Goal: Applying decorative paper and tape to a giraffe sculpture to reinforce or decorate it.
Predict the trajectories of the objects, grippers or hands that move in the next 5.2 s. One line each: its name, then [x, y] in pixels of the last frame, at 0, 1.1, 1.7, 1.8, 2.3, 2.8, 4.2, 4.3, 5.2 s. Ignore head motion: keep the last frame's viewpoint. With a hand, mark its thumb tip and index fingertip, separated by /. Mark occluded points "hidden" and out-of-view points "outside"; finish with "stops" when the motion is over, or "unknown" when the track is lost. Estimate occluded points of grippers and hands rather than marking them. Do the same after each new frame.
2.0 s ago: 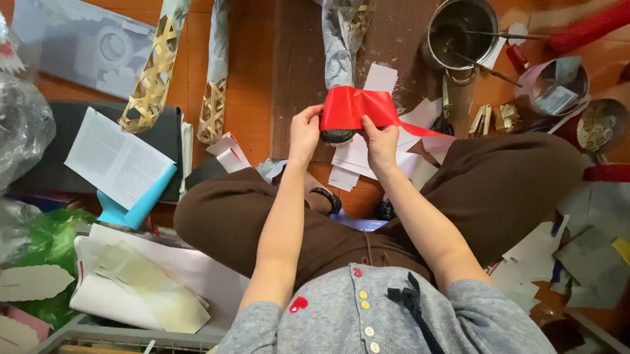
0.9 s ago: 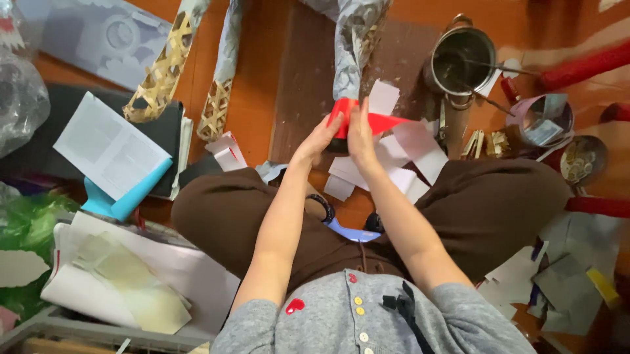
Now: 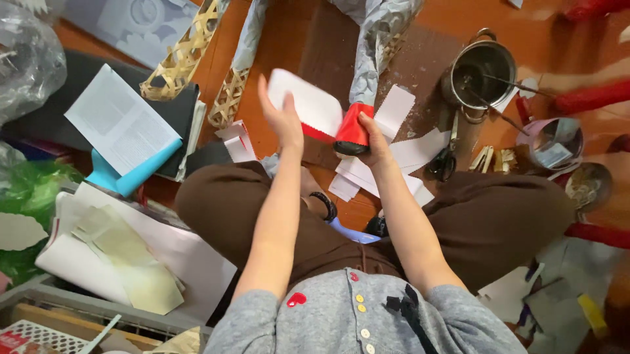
bamboo and paper giraffe sculpture: [369, 12] [360, 2] [370, 12] [370, 15] [361, 12] [355, 8] [362, 13] [359, 12] outside
red paper strip with white back: [340, 120] [357, 113] [363, 123] [362, 122] [343, 138] [354, 121] [343, 128] [341, 128] [361, 115]
thin glue brush: [500, 114] [500, 114] [500, 114] [500, 114] [500, 114] [500, 114] [500, 114] [500, 114] [511, 94]
left hand: [289, 95]/[259, 76] [371, 128]/[357, 114] [375, 128]/[364, 113] [375, 131]/[364, 110] [340, 124]/[305, 101] [399, 113]/[439, 96] [360, 138]/[331, 98] [351, 131]/[318, 99] [368, 108]/[374, 96]
right hand: [359, 111]/[355, 116] [368, 109]/[367, 111] [371, 99]/[366, 93] [356, 98]/[358, 92] [343, 120]/[342, 121] [350, 134]/[358, 120] [353, 86]/[343, 107] [350, 89]/[340, 108] [477, 115]/[480, 108]

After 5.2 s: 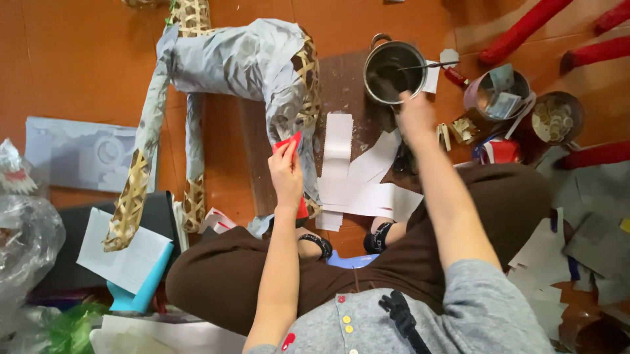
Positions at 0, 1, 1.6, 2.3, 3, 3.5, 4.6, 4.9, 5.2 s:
bamboo and paper giraffe sculpture: [241, 61] [244, 71] [233, 74] [225, 87] [236, 84] [232, 91] [235, 80] stops
red paper strip with white back: [293, 162] [297, 186] [293, 184] [284, 191] [291, 172] [286, 175] [291, 177] stops
thin glue brush: [402, 90] [306, 172] [292, 176] [396, 88] [395, 101] stops
left hand: [297, 154]/[296, 143] [284, 157]/[274, 140] [287, 173]/[274, 146] [286, 175]/[265, 136] [283, 160]/[256, 147] [303, 177]/[271, 158] [300, 174]/[271, 159] stops
right hand: [405, 109]/[404, 102] [331, 182]/[323, 175] [325, 189]/[319, 183] [410, 89]/[394, 94] [305, 139]/[305, 146] [323, 131]/[304, 149] [298, 140]/[293, 146] [304, 140]/[299, 146] [311, 138]/[303, 143]

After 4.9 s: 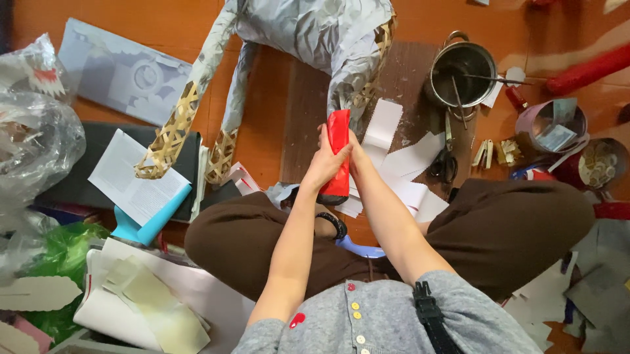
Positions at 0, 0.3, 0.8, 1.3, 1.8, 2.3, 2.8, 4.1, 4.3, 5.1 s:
bamboo and paper giraffe sculpture: [310, 29] [312, 30] [300, 26] [294, 30] [280, 39] [289, 12] outside outside outside outside
red paper strip with white back: [338, 149] [338, 152] [337, 147] [344, 146] [332, 147] [368, 101] [405, 57] [412, 53] stops
left hand: [352, 144]/[325, 123] [351, 145]/[324, 124] [353, 148]/[320, 121] [350, 157]/[349, 143] [227, 121]/[216, 112] [154, 137]/[158, 135] [225, 122]/[223, 117] [259, 114]/[260, 114] [263, 111]/[263, 111] [263, 105]/[265, 107]
right hand: [351, 116]/[343, 121] [360, 115]/[349, 118] [329, 93]/[321, 108] [343, 82]/[323, 105] [345, 140]/[320, 151] [394, 118]/[368, 141] [450, 78]/[427, 92] [438, 109]/[434, 106] [332, 142]/[326, 141] [270, 135]/[275, 106]

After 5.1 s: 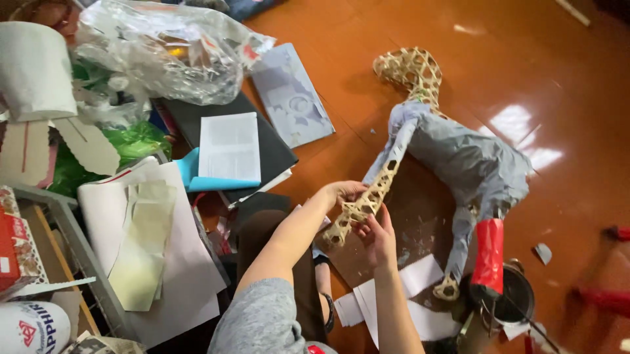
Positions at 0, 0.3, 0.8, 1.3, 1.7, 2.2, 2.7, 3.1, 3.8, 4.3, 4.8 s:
bamboo and paper giraffe sculpture: [458, 152] [458, 154] [460, 150] [460, 152] [458, 152] [472, 154] [501, 182] [489, 192] [476, 189] [465, 160] [447, 148]
left hand: [377, 193]/[375, 195] [370, 187]/[366, 187] [368, 189]/[367, 185] [367, 189]/[372, 189] [366, 186]/[369, 191] [365, 183]/[367, 183] [335, 193]/[339, 192] [339, 194]/[341, 188] [347, 211]/[348, 213] [346, 207]/[352, 198] [344, 208]/[348, 198]
right hand: [371, 214]/[385, 201] [370, 213]/[383, 201] [372, 210]/[384, 198] [374, 208]/[385, 196] [375, 210]/[389, 198] outside outside outside outside [404, 236]/[400, 230] [364, 199]/[359, 183]

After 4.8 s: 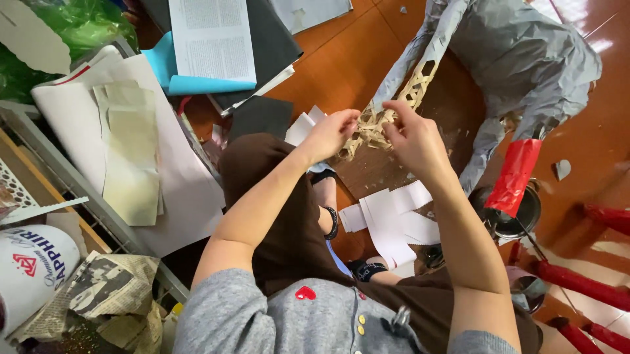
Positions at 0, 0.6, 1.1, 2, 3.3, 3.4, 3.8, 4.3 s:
bamboo and paper giraffe sculpture: [517, 54] [520, 60] [518, 64] [519, 83] [513, 71] [508, 77] stops
left hand: [357, 130]/[364, 117] [374, 147]/[366, 121] [379, 141]/[370, 125] [381, 129]/[375, 135] [365, 105]/[368, 115] [345, 95]/[348, 92] [235, 151]/[231, 146] [267, 137]/[261, 124]
right hand: [388, 128]/[384, 106] [376, 136]/[395, 109] [380, 137]/[388, 115] [380, 138]/[396, 113] [407, 130]/[411, 118] [439, 148]/[438, 142] [400, 205]/[397, 206] [411, 148]/[414, 143]

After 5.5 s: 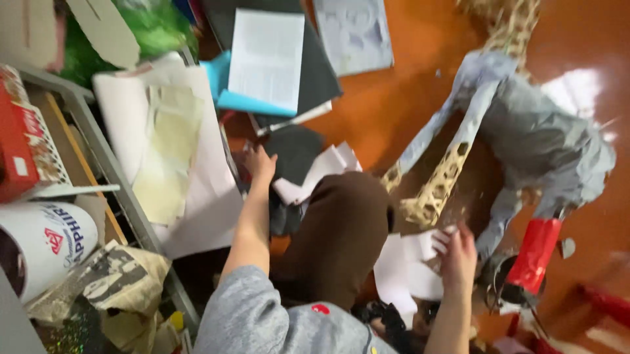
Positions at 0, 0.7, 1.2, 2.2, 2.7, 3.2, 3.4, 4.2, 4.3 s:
bamboo and paper giraffe sculpture: [537, 133] [537, 133] [537, 133] [537, 133] [537, 133] [542, 197] [539, 196] stops
black paper sheet: [293, 152] [369, 227] [385, 301] [397, 229] [406, 222] [423, 213] [420, 209] [427, 214] [428, 214]
left hand: [276, 154]/[261, 147] [354, 233]/[359, 223] [375, 256]/[375, 249] [376, 208]/[374, 204] [385, 195]/[387, 203] [407, 214]/[397, 194] [415, 217]/[405, 200] [434, 200]/[425, 190] [437, 201]/[430, 191]
right hand: [455, 231]/[459, 221] [443, 280]/[476, 254] [426, 283]/[420, 257] [409, 237]/[417, 229] [455, 244]/[486, 222] [434, 216]/[441, 220] [437, 212]/[444, 216] [444, 209]/[453, 207] [443, 207]/[452, 206]

